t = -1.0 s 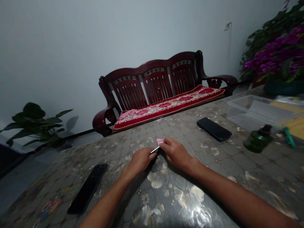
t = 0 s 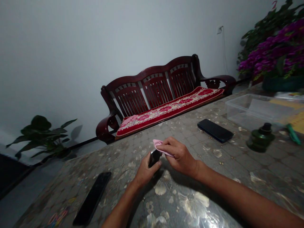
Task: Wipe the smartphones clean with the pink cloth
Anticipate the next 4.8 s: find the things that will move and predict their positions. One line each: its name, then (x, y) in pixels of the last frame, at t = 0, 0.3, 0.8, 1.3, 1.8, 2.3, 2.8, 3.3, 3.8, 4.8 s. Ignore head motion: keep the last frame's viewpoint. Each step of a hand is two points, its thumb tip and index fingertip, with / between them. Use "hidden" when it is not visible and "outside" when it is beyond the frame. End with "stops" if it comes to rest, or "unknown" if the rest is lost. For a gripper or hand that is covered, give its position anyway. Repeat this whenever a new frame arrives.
black smartphone: (154, 158) (155, 159) (153, 160) (151, 155) (144, 145) (148, 148) (151, 150) (151, 151) (150, 151) (145, 149)
pink cloth: (160, 146) (161, 144) (158, 146) (162, 142) (166, 139) (159, 144) (158, 147) (155, 150) (154, 151) (156, 153)
left hand: (161, 161)/(160, 153) (163, 164)/(160, 150) (159, 164)/(158, 150) (158, 159)/(156, 146) (136, 136)/(143, 132) unknown
right hand: (166, 152)/(155, 150) (168, 148)/(157, 148) (168, 152)/(155, 152) (170, 145)/(159, 145) (170, 140)/(161, 138) (166, 149)/(154, 144) (167, 153)/(152, 148) (166, 157)/(152, 151) (164, 159)/(150, 152) (164, 161)/(153, 156)

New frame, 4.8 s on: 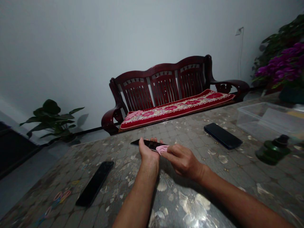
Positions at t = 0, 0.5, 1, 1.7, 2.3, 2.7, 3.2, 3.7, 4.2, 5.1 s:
black smartphone: (150, 144) (155, 143) (162, 150) (172, 161) (171, 158) (171, 158) (169, 158) (168, 161) (168, 164) (168, 164)
pink cloth: (162, 149) (162, 150) (162, 150) (169, 140) (178, 133) (180, 137) (173, 146) (171, 152) (169, 155) (169, 158)
left hand: (142, 139)/(148, 141) (146, 133)/(155, 138) unknown
right hand: (170, 159)/(159, 152) (169, 159)/(160, 154) (168, 156)/(159, 153) (173, 147)/(166, 144) (185, 137)/(175, 134) (185, 139)/(177, 136) (176, 148)/(171, 149) (174, 154)/(171, 156) (173, 158)/(169, 159) (170, 159)/(170, 163)

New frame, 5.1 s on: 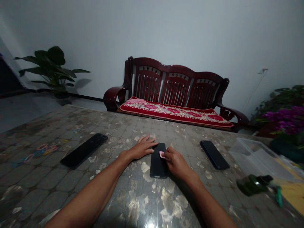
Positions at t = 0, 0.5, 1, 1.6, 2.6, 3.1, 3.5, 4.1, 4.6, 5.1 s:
pink cloth: (162, 155) (163, 147) (163, 143) (159, 145) (155, 159) (160, 160) (159, 156) (160, 143) (157, 146) (161, 153)
left hand: (154, 151)/(158, 144) (153, 153)/(157, 143) (151, 147)/(156, 144) (149, 146)/(156, 144) (146, 146)/(156, 143) (147, 146)/(156, 143) (147, 145)/(156, 143) (151, 147)/(155, 143) (153, 150)/(155, 144) (154, 149)/(159, 147)
right hand: (164, 156)/(162, 160) (164, 150)/(161, 152) (165, 146)/(162, 147) (159, 147)/(157, 149) (158, 161)/(154, 164) (162, 162)/(160, 167) (161, 156)/(159, 162) (161, 146)/(159, 148) (158, 148)/(156, 151) (162, 156)/(161, 160)

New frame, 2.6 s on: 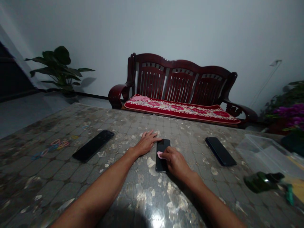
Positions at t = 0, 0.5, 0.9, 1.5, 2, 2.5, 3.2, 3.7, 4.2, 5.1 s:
black smartphone: (163, 155) (164, 155) (164, 156) (164, 156) (164, 156) (163, 155) (163, 155) (163, 155) (163, 153) (163, 146)
pink cloth: (161, 155) (166, 156) (164, 152) (165, 140) (162, 143) (166, 150) (163, 167) (164, 165) (166, 165) (167, 154)
left hand: (151, 143)/(161, 140) (152, 142)/(161, 140) (152, 142)/(161, 140) (156, 144)/(159, 140) (158, 146)/(160, 140) (159, 146)/(164, 143) (158, 144)/(162, 144) (160, 146)/(163, 145) (158, 144)/(161, 144) (157, 149)/(160, 137)
right hand: (163, 157)/(159, 159) (167, 158)/(165, 162) (166, 153)/(165, 158) (166, 143)/(164, 144) (163, 144)/(161, 147) (168, 152)/(166, 156) (168, 168)/(165, 174) (168, 167)/(165, 171) (167, 167)/(166, 168) (171, 156)/(167, 157)

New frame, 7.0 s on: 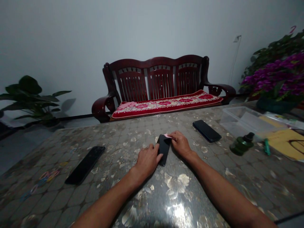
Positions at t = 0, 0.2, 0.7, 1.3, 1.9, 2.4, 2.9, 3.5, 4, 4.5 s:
pink cloth: (168, 136) (167, 136) (166, 137) (163, 138) (161, 141) (160, 142) (157, 138) (158, 144) (158, 153) (160, 150)
left hand: (160, 155)/(158, 149) (158, 157)/(160, 151) (158, 164)/(160, 159) (160, 163)/(162, 159) (160, 164)/(163, 162) (160, 163)/(164, 162) (161, 163)/(164, 163) (160, 164)/(163, 164) stops
right hand: (173, 139)/(166, 137) (172, 138)/(165, 137) (169, 141)/(165, 139) (166, 141)/(163, 140) (166, 142)/(161, 142) (165, 142)/(160, 144) (161, 140)/(157, 142) (162, 143)/(158, 146) (162, 153)/(159, 157) (166, 150)/(161, 154)

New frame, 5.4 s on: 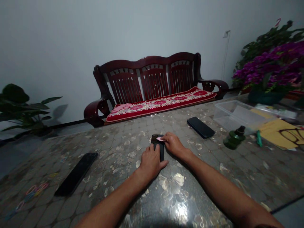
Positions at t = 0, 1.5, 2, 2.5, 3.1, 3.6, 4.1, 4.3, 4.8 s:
black smartphone: (157, 147) (149, 147) (151, 146) (152, 147) (148, 149) (148, 140) (141, 139) (139, 138) (142, 143)
pink cloth: (160, 139) (152, 139) (161, 139) (161, 137) (165, 144) (165, 143) (160, 147) (158, 148) (150, 141)
left hand: (165, 161)/(159, 149) (145, 152)/(150, 144) (147, 154)/(149, 143) (147, 156)/(150, 140) (146, 155)/(158, 143) (135, 141)/(131, 118) (130, 134)/(140, 125) (128, 130)/(142, 123) (131, 133)/(145, 131)
right hand: (164, 140)/(159, 139) (157, 142)/(150, 139) (161, 140)/(157, 137) (159, 138)/(157, 137) (161, 146)/(160, 146) (159, 142)/(157, 140) (154, 143)/(153, 141) (152, 143)/(152, 143) (151, 142)/(149, 145)

